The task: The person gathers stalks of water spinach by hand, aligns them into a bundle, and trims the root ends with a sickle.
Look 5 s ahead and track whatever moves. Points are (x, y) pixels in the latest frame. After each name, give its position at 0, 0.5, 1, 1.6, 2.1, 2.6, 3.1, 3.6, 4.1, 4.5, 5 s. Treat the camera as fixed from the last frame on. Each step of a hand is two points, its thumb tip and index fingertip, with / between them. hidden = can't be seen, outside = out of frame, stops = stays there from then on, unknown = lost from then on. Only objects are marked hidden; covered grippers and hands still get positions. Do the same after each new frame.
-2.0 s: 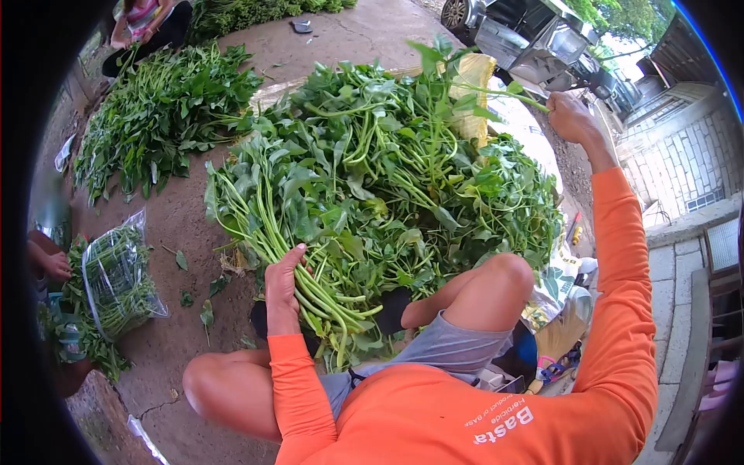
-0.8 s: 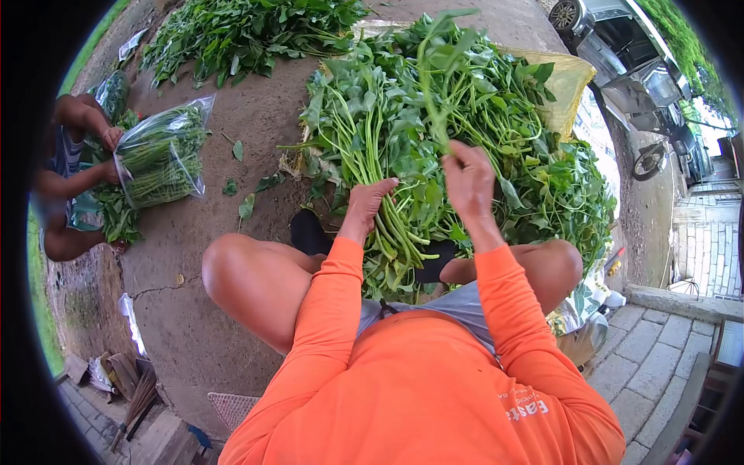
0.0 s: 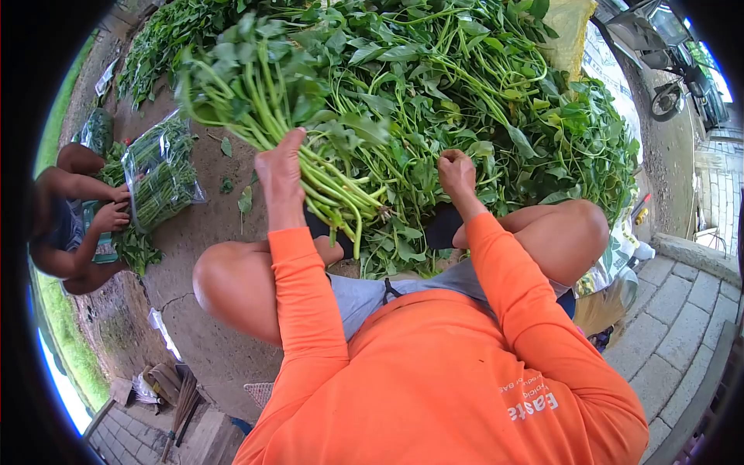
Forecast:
bundle of water spinach: (270, 119) (191, 131) (221, 127) (243, 116) (253, 113) (300, 118) (336, 116) (356, 142) (358, 143) (337, 131) (312, 118)
water spinach stalk: hidden hidden hidden (453, 85) (531, 55) (518, 79) (433, 86) (394, 151) hidden hidden hidden
left hand: (303, 130)/(297, 133) (225, 136)/(225, 146) (249, 127)/(251, 134) (275, 121)/(276, 131) (287, 122)/(289, 134) (332, 135)/(330, 146) (380, 134)/(378, 130) (383, 157)/(374, 149) (383, 160)/(384, 167) (360, 142)/(364, 149) (333, 128)/(341, 132)
right hand: (437, 157)/(440, 155) (365, 155)/(394, 106) (416, 114)/(416, 99) (472, 112)/(479, 113) (562, 86)/(552, 92) (527, 135)/(523, 122) (453, 157)/(453, 142) (407, 200)/(403, 201) (396, 207)/(398, 206) (431, 239)/(431, 235) (492, 219)/(487, 209)

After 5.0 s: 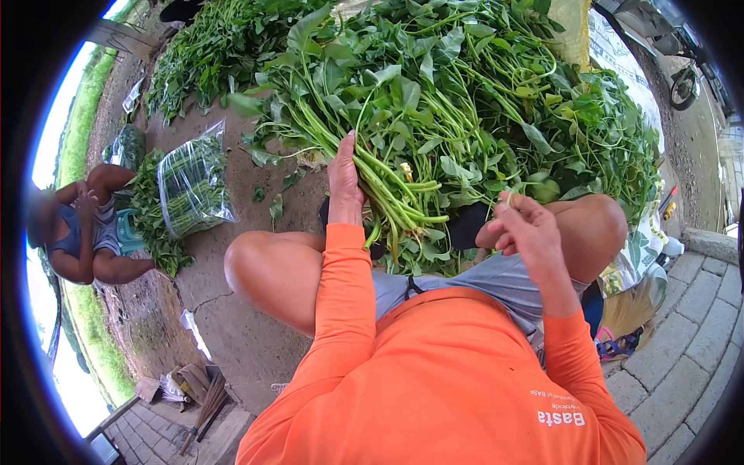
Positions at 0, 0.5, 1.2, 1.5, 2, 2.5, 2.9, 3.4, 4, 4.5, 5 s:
bundle of water spinach: (331, 126) (341, 122) (336, 122) (358, 126) (367, 128) (383, 96) (396, 102) (327, 71) (253, 114) (254, 110) (266, 104)
water spinach stalk: hidden hidden hidden hidden hidden hidden hidden hidden (433, 106) (415, 65) (496, 26)
left hand: (350, 134)/(359, 137) (370, 143)/(373, 143) (363, 135)/(369, 139) (387, 145)/(386, 146) (393, 164)/(377, 160) (344, 134)/(334, 121) (365, 135)/(360, 120) (345, 95)/(341, 108) (272, 115)/(271, 122) (272, 110)/(273, 117) (292, 110)/(296, 115)
right hand: (498, 206)/(495, 199) (390, 161)/(391, 160) (475, 155)/(480, 143) (398, 182)/(405, 177) (403, 157)/(407, 157) (501, 118)/(506, 123) (415, 100)/(432, 55) (341, 183)/(359, 151) (447, 139)/(449, 138) (462, 63)/(465, 67) (559, 61)/(541, 56)

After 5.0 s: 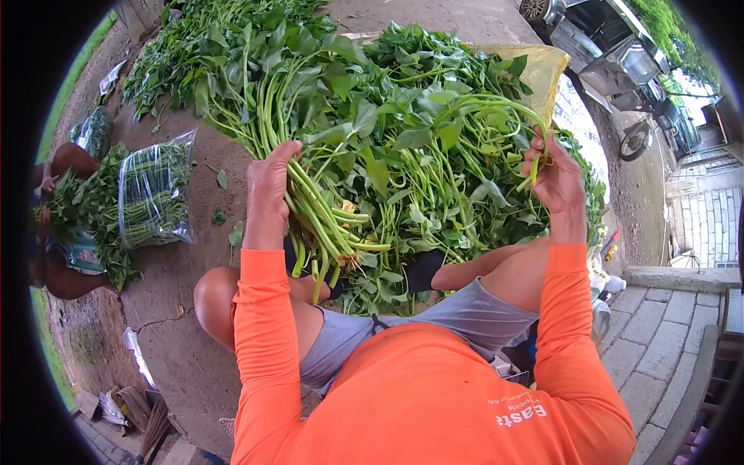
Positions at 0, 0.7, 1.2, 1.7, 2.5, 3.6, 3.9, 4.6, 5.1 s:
bundle of water spinach: (272, 130) (334, 164) (343, 183) (361, 184) (325, 182) (344, 174) (348, 178) (357, 193) (302, 171)
water spinach stalk: (494, 102) (492, 86) (372, 187) hidden hidden hidden hidden hidden hidden
water spinach stalk: hidden hidden hidden hidden (436, 164) (446, 134) (437, 120) (383, 188) hidden
left hand: (298, 143)/(298, 148) (363, 179)/(363, 184) (369, 196)/(372, 196) (386, 211)/(379, 220) (351, 199)/(348, 201) (369, 196)/(366, 203) (374, 201)/(371, 208) (379, 210)/(372, 216) (329, 185)/(325, 186)
right hand: (539, 140)/(525, 133) (513, 142)/(509, 131) (395, 228)/(395, 227) (388, 208)/(394, 205) (436, 195)/(436, 194) (456, 164)/(456, 160) (442, 156)/(447, 150) (380, 221)/(379, 222) (432, 180)/(430, 177)

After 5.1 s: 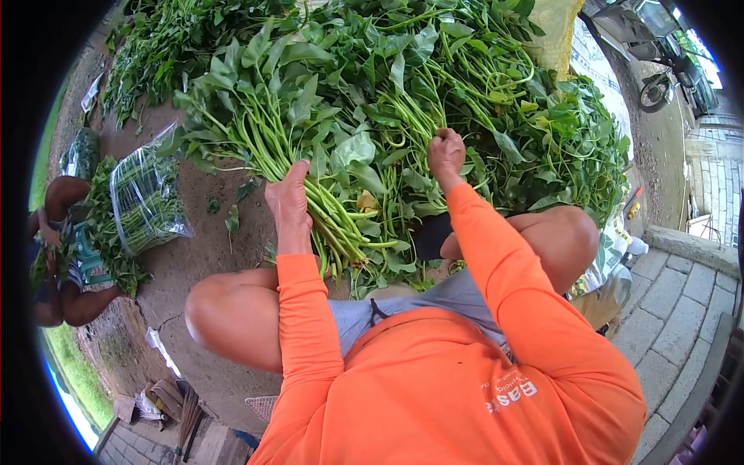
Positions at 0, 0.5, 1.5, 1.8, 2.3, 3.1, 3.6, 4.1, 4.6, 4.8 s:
bundle of water spinach: (273, 151) (301, 143) (313, 140) (327, 146) (336, 140) (335, 135) (337, 134) (331, 148) stops
water spinach stalk: (428, 107) (416, 101) (442, 83) (366, 116) (373, 128) (416, 111) (381, 127) (374, 135) (383, 143) (381, 139)
left hand: (305, 161)/(302, 163) (331, 159)/(327, 158) (351, 160)/(340, 166) (366, 163)/(358, 167) (372, 169)/(361, 159) (373, 167)/(350, 165) (377, 166)/(361, 163) (368, 168)/(362, 161) stops
right hand: (433, 136)/(430, 133) (433, 130)/(434, 124) (454, 113)/(453, 104) (393, 139)/(396, 136) (383, 131)/(378, 119) (426, 133)/(431, 110) (377, 141)/(380, 114) (365, 126)/(382, 119) (397, 176)/(399, 171) (402, 171)/(405, 164)

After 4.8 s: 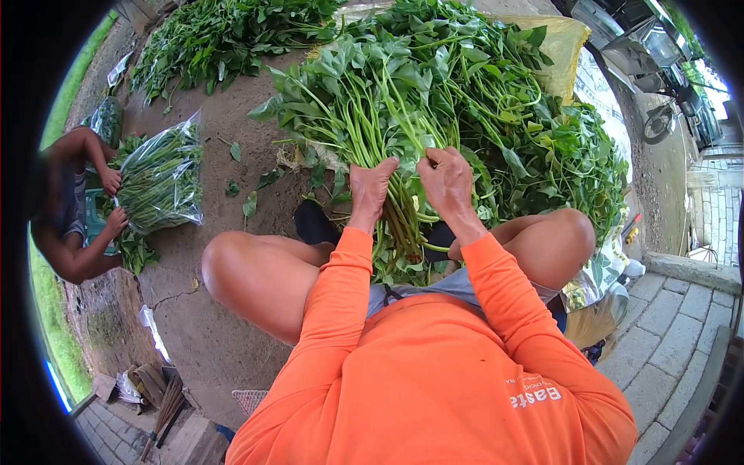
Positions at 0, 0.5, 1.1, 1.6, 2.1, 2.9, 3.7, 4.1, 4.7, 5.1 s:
bundle of water spinach: (363, 137) (364, 157) (309, 135) (255, 127) (260, 118) (294, 125) (310, 123) (333, 128) (361, 146) (341, 134)
water spinach stalk: (409, 134) (384, 162) hidden hidden hidden hidden hidden hidden hidden hidden
water spinach stalk: hidden hidden hidden hidden (429, 105) (444, 106) (453, 56) (390, 86) (389, 158) hidden
left hand: (396, 159)/(387, 150) (389, 173)/(389, 181) (334, 141)/(327, 138) (279, 127)/(274, 132) (289, 123)/(282, 122) (320, 131)/(320, 134) (340, 135)/(339, 135) (365, 142)/(366, 143) (386, 165)/(385, 168) (361, 146)/(365, 148)
right hand: (425, 162)/(427, 158) (396, 190)/(399, 193) (481, 146)/(500, 140) (395, 193)/(413, 189) (446, 144)/(459, 131) (478, 121)/(477, 124) (498, 123)/(496, 110) (435, 152)/(435, 143) (402, 200)/(401, 203) (509, 177)/(501, 173)

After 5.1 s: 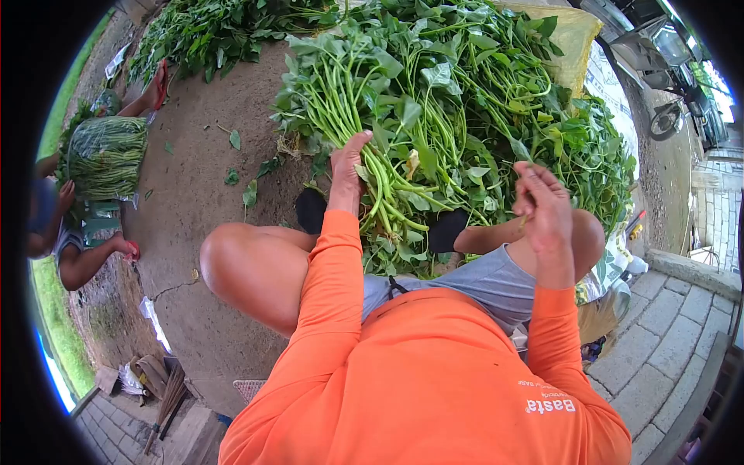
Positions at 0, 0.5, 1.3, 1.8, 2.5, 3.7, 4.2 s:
bundle of water spinach: (344, 122) (350, 104) (317, 100) (357, 96) (331, 59) (264, 33) (571, 58)
left hand: (365, 134)/(369, 137) (362, 124)/(381, 114) (343, 117)/(344, 123) (384, 133)/(372, 119) (345, 116)/(305, 87) (174, 87)/(196, 48) (476, 33)/outside
right hand: (520, 173)/(512, 168) (430, 179)/(424, 165) (537, 167)/(537, 154) (406, 166)/(405, 157) (494, 196)/(495, 172) (462, 150)/(464, 127) unknown

